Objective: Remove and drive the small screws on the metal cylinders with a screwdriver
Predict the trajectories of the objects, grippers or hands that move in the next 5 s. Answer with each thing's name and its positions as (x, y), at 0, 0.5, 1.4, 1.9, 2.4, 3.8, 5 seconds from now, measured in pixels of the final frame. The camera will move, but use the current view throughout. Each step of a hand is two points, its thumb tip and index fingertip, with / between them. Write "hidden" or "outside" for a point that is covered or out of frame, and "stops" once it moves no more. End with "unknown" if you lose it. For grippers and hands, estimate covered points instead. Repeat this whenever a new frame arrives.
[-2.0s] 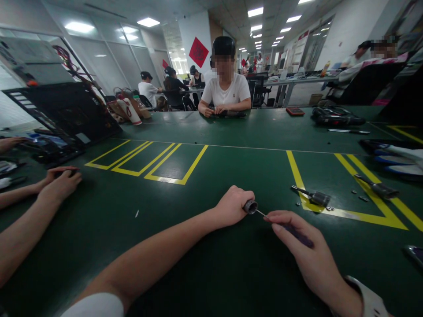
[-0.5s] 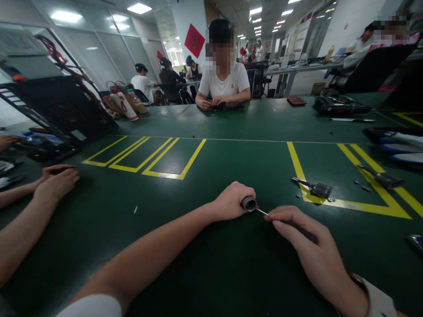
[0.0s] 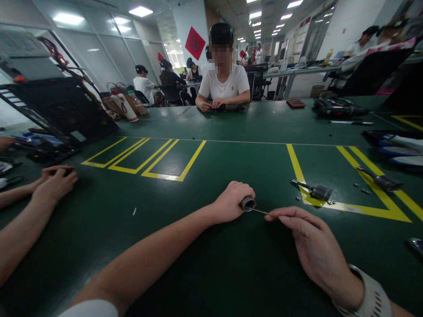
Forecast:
dark metal cylinder: (248, 204) (247, 203) (246, 196) (245, 194) (246, 199) (245, 203) (244, 202)
purple-handled screwdriver: (282, 220) (284, 221) (288, 223) (285, 222) (272, 218) (277, 214) (277, 215)
left hand: (252, 207)/(251, 205) (250, 207)/(249, 201) (244, 198)/(251, 185) (250, 198)/(249, 192) (249, 199)/(248, 196) (246, 203)/(248, 201) (248, 203)/(247, 201)
right hand: (280, 214)/(273, 213) (285, 217)/(281, 216) (284, 217)/(281, 218) (279, 221)/(272, 219) (262, 217)/(256, 219) (268, 208)/(262, 210) (274, 208)/(269, 211)

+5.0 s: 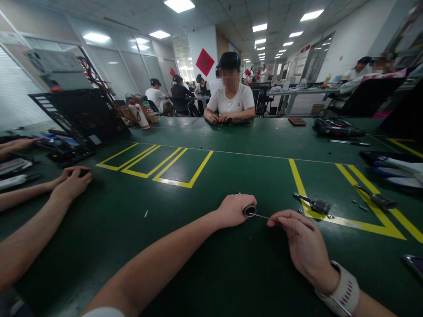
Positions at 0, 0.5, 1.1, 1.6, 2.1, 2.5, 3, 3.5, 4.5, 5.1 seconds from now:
left hand: (253, 211)/(252, 209) (253, 212)/(253, 210) (256, 213)/(252, 209) (259, 217)/(254, 213) (257, 216)/(254, 213) (257, 211)/(252, 209) (254, 211)/(251, 209) (250, 211)/(252, 210) (249, 213)/(252, 211) (253, 212)/(253, 209)
right hand: (278, 216)/(274, 218) (282, 219)/(278, 222) (276, 220)/(275, 226) (273, 220)/(271, 226) (277, 219)/(275, 227) (278, 219)/(275, 221) (271, 216)/(266, 215) (274, 216)/(269, 216) (277, 225)/(275, 230) (276, 226)/(276, 234)

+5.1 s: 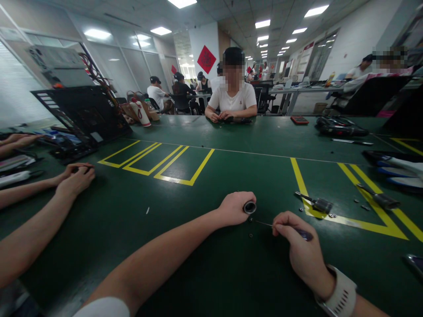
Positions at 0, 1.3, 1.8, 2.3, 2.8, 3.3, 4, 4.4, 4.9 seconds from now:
dark metal cylinder: (249, 207) (234, 182) (235, 184) (236, 185) (235, 185) (236, 185) (234, 187) stops
purple-handled screwdriver: (282, 229) (249, 235) (253, 233) (271, 218) (269, 230) (263, 238) (265, 234) (264, 234) (257, 248)
left hand: (253, 210)/(254, 207) (240, 187)/(237, 179) (242, 188)/(238, 181) (241, 190)/(240, 180) (240, 191)/(240, 180) (241, 192)/(241, 181) (240, 193)/(240, 182) stops
right hand: (277, 224)/(277, 232) (253, 239)/(239, 241) (257, 240)/(241, 237) (266, 220)/(262, 213) (258, 231)/(251, 231) (254, 240)/(249, 243) (257, 233)/(252, 239) (256, 237)/(250, 237) (252, 254)/(245, 256)

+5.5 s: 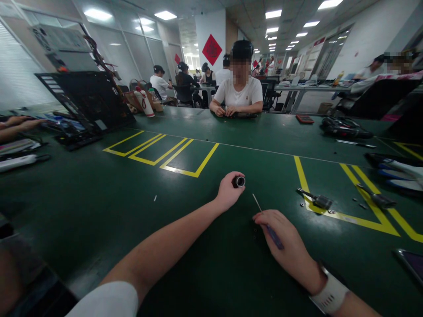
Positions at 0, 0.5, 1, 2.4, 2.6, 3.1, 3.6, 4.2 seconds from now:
dark metal cylinder: (239, 181) (238, 182) (238, 182) (243, 206) (245, 208) (245, 213) (244, 213) (242, 210)
purple-handled screwdriver: (267, 223) (256, 223) (290, 203) (294, 233) (288, 239) (276, 249) (270, 255) (294, 238)
left hand: (243, 189)/(244, 178) (243, 188)/(244, 178) (243, 188)/(243, 177) (246, 216)/(248, 197) (247, 218)/(250, 199) (249, 218)/(252, 206) (246, 218)/(251, 207) (244, 215)/(248, 202)
right hand: (265, 229)/(254, 225) (256, 232)/(245, 231) (286, 197)/(278, 202) (292, 217)/(288, 238) (284, 234)/(278, 247) (266, 251)/(258, 245) (263, 250)/(254, 251) (288, 225)/(285, 243)

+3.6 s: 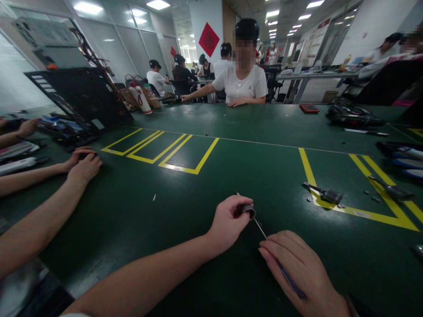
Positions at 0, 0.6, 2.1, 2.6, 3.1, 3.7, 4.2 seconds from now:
purple-handled screwdriver: (277, 256) (302, 237) (286, 251) (285, 255) (285, 260) (283, 257) (285, 232)
left hand: (250, 215)/(255, 204) (247, 213)/(251, 199) (252, 216)/(255, 203) (253, 217)/(259, 208) (251, 217)/(258, 206) (256, 222)/(261, 205) (254, 215)/(252, 198)
right hand: (269, 252)/(259, 252) (295, 223)/(292, 242) (278, 252)/(268, 251) (274, 254)/(265, 253) (278, 259)/(266, 257) (271, 253)/(262, 253) (278, 224)/(267, 229)

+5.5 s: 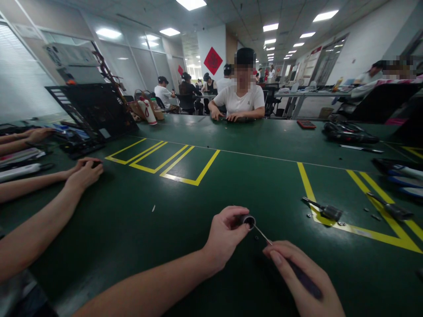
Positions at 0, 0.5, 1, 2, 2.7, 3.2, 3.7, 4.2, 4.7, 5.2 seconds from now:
dark metal cylinder: (247, 221) (249, 223) (249, 225) (247, 226) (248, 228) (247, 228) (247, 223) (247, 212) stops
purple-handled screwdriver: (286, 259) (283, 264) (280, 269) (278, 274) (275, 278) (273, 274) (286, 278) (295, 252) (297, 255) (290, 245)
left hand: (252, 228)/(251, 213) (252, 232)/(255, 217) (252, 233)/(258, 220) (250, 231)/(254, 223) (251, 231)/(255, 222) (249, 231)/(254, 222) (250, 232)/(252, 217) (247, 218)/(247, 206) stops
right hand: (273, 259)/(264, 250) (272, 265)/(262, 255) (268, 266)/(259, 261) (271, 270)/(261, 268) (269, 273)/(258, 267) (266, 271)/(257, 266) (276, 273)/(269, 274) (285, 236)/(284, 259) (281, 238)/(282, 262) (280, 234)/(274, 247)

